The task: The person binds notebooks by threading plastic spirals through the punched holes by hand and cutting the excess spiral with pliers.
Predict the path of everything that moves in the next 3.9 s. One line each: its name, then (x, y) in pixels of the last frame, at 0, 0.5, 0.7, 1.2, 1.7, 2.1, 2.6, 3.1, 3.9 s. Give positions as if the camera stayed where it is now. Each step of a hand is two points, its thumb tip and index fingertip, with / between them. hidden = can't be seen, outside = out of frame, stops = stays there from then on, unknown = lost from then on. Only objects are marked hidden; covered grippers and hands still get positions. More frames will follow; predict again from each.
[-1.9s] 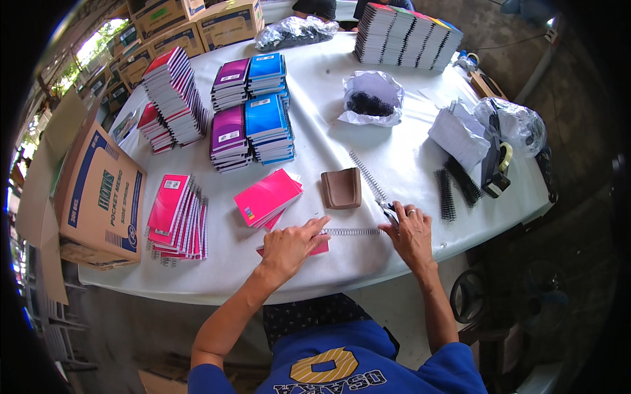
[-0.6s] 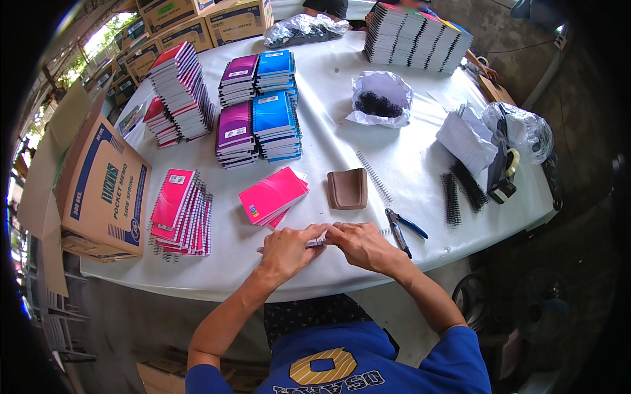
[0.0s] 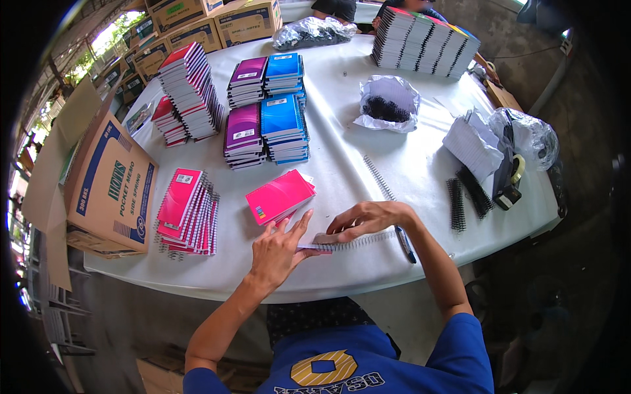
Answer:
pink notebook: (304, 250) (306, 247) (307, 245) (310, 243) (321, 240) (324, 240) (327, 241) (311, 240) (332, 224)
black spiral coil: (357, 242) (347, 245) (342, 242) (341, 235) (341, 239) (337, 237) (339, 234) (334, 233) (338, 223)
brown rubber pad: (332, 237) (324, 230) (322, 227) (326, 224) (322, 225) (319, 226) (336, 203) stops
left hand: (318, 252)/(311, 209) (317, 252)/(308, 205) (312, 252)/(304, 204) (311, 244)/(270, 201) (309, 236)/(279, 198) (311, 237)/(281, 200) (307, 242)/(299, 209) (294, 242)/(304, 215) (327, 240)/(320, 214)
right hand: (346, 237)/(331, 229) (342, 235)/(327, 230) (338, 231)/(326, 225) (336, 226)/(325, 225) (336, 226)/(328, 220) (331, 224)/(322, 220) (336, 225)/(335, 207) (306, 235)/(301, 219) (391, 246)/(397, 226)

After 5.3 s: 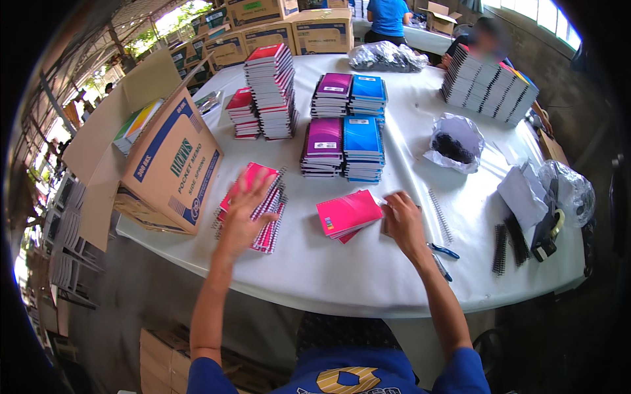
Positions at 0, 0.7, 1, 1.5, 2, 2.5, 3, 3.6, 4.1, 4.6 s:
pink notebook: (349, 213) (346, 253) (355, 256) (343, 260) stops
black spiral coil: (441, 216) (441, 216) (441, 216) (441, 216) (404, 250) (401, 254) (398, 261) (392, 260) (396, 256) (402, 245)
blue-handled pliers: (440, 257) (440, 257) (440, 257) (440, 257) (440, 257) (440, 257) (440, 257) (440, 257) (433, 253) (396, 271)
left hand: (280, 223)/(274, 181) (330, 248)/(305, 210) (370, 256)/(358, 217) (367, 260)/(372, 231) (364, 259)/(377, 232) (365, 260)/(377, 233) (372, 270)/(379, 250) (370, 267)/(378, 244) (372, 266)/(378, 247) (368, 257)/(373, 230)
right hand: (386, 209)/(387, 201) (369, 253)/(373, 248) (372, 260)/(374, 253) (430, 212)/(426, 204) (388, 256)/(385, 248) (387, 262)/(389, 251) (387, 270)/(386, 258) (386, 262)/(381, 252) (436, 268)/(438, 246) (380, 282)/(393, 264)

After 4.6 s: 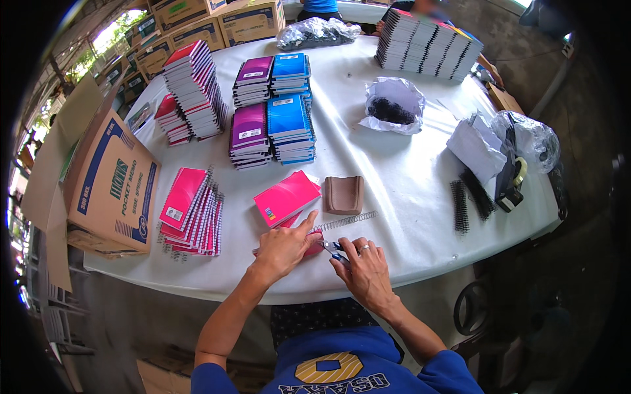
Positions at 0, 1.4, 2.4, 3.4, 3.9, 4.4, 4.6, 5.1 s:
pink notebook: (293, 247) (298, 266) (311, 248) (316, 250) (322, 247) (319, 245) stops
black spiral coil: (344, 222) (352, 271) (350, 235) (351, 246) (359, 242) (352, 230) (362, 233) (358, 229)
brown rubber pad: (344, 194) (343, 193) (338, 228) (332, 233) (338, 228) (346, 209) stops
blue-handled pliers: (337, 252) (406, 213) stops
left hand: (315, 240)/(315, 211) (317, 269)/(323, 230) (317, 253)/(311, 211) (318, 253)/(294, 199) (321, 249)/(283, 206) (314, 247)/(308, 221) (316, 245)/(312, 222) (315, 245)/(313, 226)
right hand: (333, 263)/(343, 242) (345, 217)/(338, 195) (359, 232)/(329, 227) (343, 240)/(323, 229) (347, 239)/(327, 228) (333, 247)/(329, 227) (327, 245)/(327, 236) (326, 241)/(322, 233)

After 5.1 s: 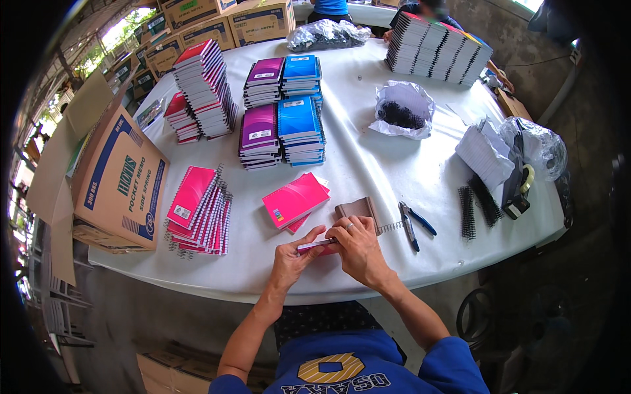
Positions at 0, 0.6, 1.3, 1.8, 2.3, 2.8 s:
black spiral coil: (367, 233) (368, 234) (368, 253) (362, 254) (360, 248) (353, 246)
brown rubber pad: (356, 214) (356, 214) (358, 220) (343, 237) (341, 231) (336, 234)
left hand: (323, 247)/(321, 228) (325, 246)/(321, 224) (318, 262)/(324, 236) (325, 251)/(310, 215) (323, 253)/(312, 221) (321, 252)/(312, 221)
right hand: (334, 243)/(331, 236) (333, 244)/(333, 237) (363, 231)/(354, 212) (350, 238)/(340, 232) (346, 243)/(338, 231) (342, 244)/(334, 233)

